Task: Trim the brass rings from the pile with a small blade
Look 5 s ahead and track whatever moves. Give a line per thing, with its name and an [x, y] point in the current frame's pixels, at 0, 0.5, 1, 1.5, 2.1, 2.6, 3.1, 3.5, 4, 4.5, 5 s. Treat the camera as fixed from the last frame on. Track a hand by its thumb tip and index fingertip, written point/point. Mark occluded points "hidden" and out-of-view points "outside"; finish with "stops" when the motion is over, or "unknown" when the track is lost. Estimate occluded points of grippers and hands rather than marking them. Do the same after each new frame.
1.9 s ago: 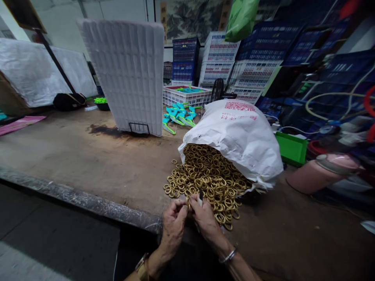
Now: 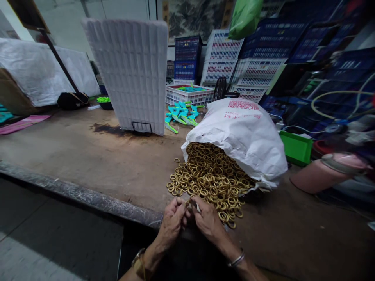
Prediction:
small blade with white handle: [196, 207] [191, 210] [192, 198] [196, 203] [195, 204] [197, 202] [194, 206] [194, 209] [189, 213] [184, 195] [178, 193]
brass ring: [190, 205] [186, 208] [186, 203] [185, 208] [185, 206] [186, 212] [184, 207] [185, 210] [183, 213] [171, 217] [167, 220]
left hand: [187, 202]/[186, 208] [187, 204]/[184, 212] [185, 205]/[184, 210] [180, 204]/[181, 209] [185, 209]/[185, 212] [184, 207]/[185, 213] [186, 209]/[184, 215] [184, 208]/[183, 210] [184, 210]/[182, 214] [170, 209]/[171, 213] [166, 206]/[167, 211]
right hand: [195, 207]/[190, 208] [197, 215]/[189, 211] [194, 196]/[191, 200] [188, 200]/[189, 208] [186, 201]/[189, 211] [188, 201]/[189, 209] [184, 204]/[185, 211] [190, 209]/[188, 214] [193, 217]/[187, 215] [187, 199]/[183, 193] [183, 196]/[182, 192]

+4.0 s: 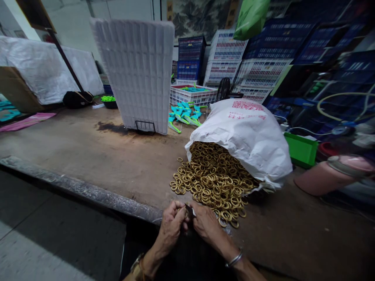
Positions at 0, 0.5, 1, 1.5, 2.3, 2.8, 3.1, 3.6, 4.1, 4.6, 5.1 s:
small blade with white handle: [192, 212] [187, 194] [182, 192] [179, 198] [193, 197] [194, 196] [196, 197] [193, 201] [192, 209] [189, 202] [182, 197]
brass ring: [187, 211] [175, 215] [171, 217] [166, 218] hidden hidden hidden hidden hidden hidden hidden
brass ring: hidden hidden hidden hidden [183, 202] [186, 206] [185, 204] [184, 206] [184, 206] [185, 214] [168, 216]
left hand: [188, 208]/[185, 212] [174, 206]/[175, 210] [170, 203]/[171, 208] [170, 201]/[165, 208] [176, 198]/[174, 193] [185, 203]/[185, 206] [187, 204]/[186, 209] [184, 204]/[183, 212] [183, 203]/[182, 211] [183, 213]/[182, 221] [169, 205]/[171, 208]
right hand: [197, 216]/[190, 213] [190, 198]/[186, 191] [187, 195]/[185, 191] [184, 201]/[178, 191] [185, 195]/[188, 204] [185, 197]/[186, 207] [186, 197]/[187, 206] [184, 201]/[187, 207] [194, 212]/[186, 210] [195, 208]/[189, 206] [186, 201]/[184, 196]

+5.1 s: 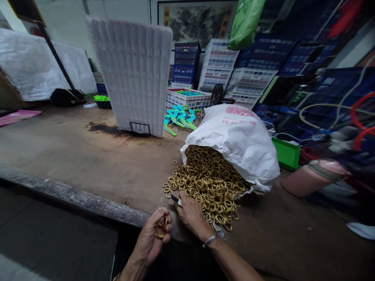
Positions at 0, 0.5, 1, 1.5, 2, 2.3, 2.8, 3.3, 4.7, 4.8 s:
small blade with white handle: [177, 201] [187, 210] [193, 205] [193, 210] [192, 207] [191, 207] [184, 219] [183, 218] [169, 192] [170, 191]
brass ring: [178, 207] [180, 212] [183, 214] [182, 211] [180, 213] [179, 212] [178, 215] [178, 215] hidden hidden
left hand: [164, 210]/[166, 213] [176, 207]/[177, 212] [183, 209]/[181, 217] [181, 209]/[181, 220] [179, 211]/[181, 218] [177, 209]/[176, 219] [176, 210]/[175, 221] [176, 211]/[173, 223] [158, 219]/[161, 220] [158, 218]/[162, 215]
right hand: [181, 205]/[179, 200] [187, 212]/[182, 209] [185, 205]/[184, 213] [183, 207]/[185, 214] [184, 208]/[184, 214] [184, 209]/[183, 215] [188, 226]/[181, 224] [187, 225]/[180, 223] [171, 196]/[172, 190] [171, 195]/[172, 190]

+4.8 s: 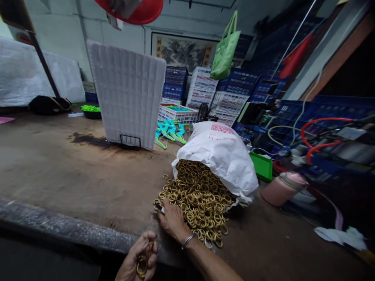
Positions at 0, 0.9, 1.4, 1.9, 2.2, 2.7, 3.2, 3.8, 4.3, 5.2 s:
small blade with white handle: [161, 208] [194, 226] [216, 235] [216, 250] [213, 252] [227, 238] [221, 229] [215, 242] [214, 243] [204, 253]
brass ring: hidden [185, 227] [208, 236] [217, 242] [216, 244] [210, 252] [197, 254] hidden hidden hidden
brass ring: hidden hidden hidden hidden hidden hidden hidden [206, 236] [204, 241] [203, 245]
left hand: [149, 240]/[153, 237] [187, 228]/[185, 236] [210, 234]/[207, 243] [221, 242]/[214, 248] [220, 244]/[215, 250] [209, 245]/[211, 259] [199, 237]/[200, 246] [210, 236]/[210, 238] [208, 242]/[205, 250] [203, 244]/[200, 256]
right hand: [161, 212]/[163, 207] [185, 223]/[187, 230] [208, 228]/[208, 238] [220, 257]/[210, 250] [221, 263]/[208, 251] [229, 240]/[224, 234] [223, 232]/[217, 226] [206, 237]/[198, 237] [203, 236]/[201, 247] [211, 263]/[196, 252]

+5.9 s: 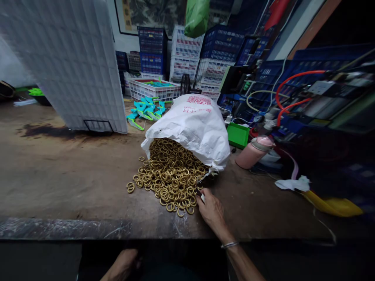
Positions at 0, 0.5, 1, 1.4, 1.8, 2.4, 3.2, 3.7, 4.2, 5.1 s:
small blade with white handle: [201, 195] [203, 197] [191, 202] [181, 208] [178, 215] [178, 215] [170, 224] [195, 206] [195, 198] [180, 208]
brass ring: hidden hidden [180, 211] [170, 219] [167, 218] [166, 219] [163, 224] [169, 237] [157, 227] hidden
right hand: [199, 196]/[199, 194] [202, 197]/[200, 196] [180, 203]/[181, 207] [169, 216]/[171, 216] [169, 211]/[172, 221] [171, 214]/[168, 220] [177, 232]/[167, 225] [197, 209]/[191, 206] [196, 199]/[194, 197] [172, 205]/[171, 207]

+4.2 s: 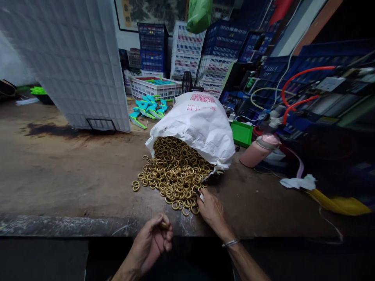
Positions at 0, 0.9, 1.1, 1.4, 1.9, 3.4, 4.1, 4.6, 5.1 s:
small blade with white handle: [200, 196] [186, 206] [184, 204] [182, 203] [181, 202] [177, 198] [177, 199] [172, 210] [171, 213]
brass ring: hidden [173, 207] [173, 207] [171, 207] [171, 204] [166, 201] [165, 207] [164, 209] [162, 208]
left hand: [163, 215]/[167, 223] [172, 207]/[170, 214] [171, 205]/[170, 212] [169, 204]/[171, 203] [171, 206]/[173, 204] [168, 201]/[165, 206] [163, 206]/[163, 214] [160, 206]/[160, 213] [161, 210]/[159, 216]
right hand: [201, 197]/[198, 195] [178, 203]/[177, 205] [176, 202]/[176, 206] [173, 201]/[173, 207] [173, 197]/[174, 204] [169, 196]/[169, 209] [167, 198]/[167, 207] [171, 212]/[166, 215] [174, 216]/[165, 215]

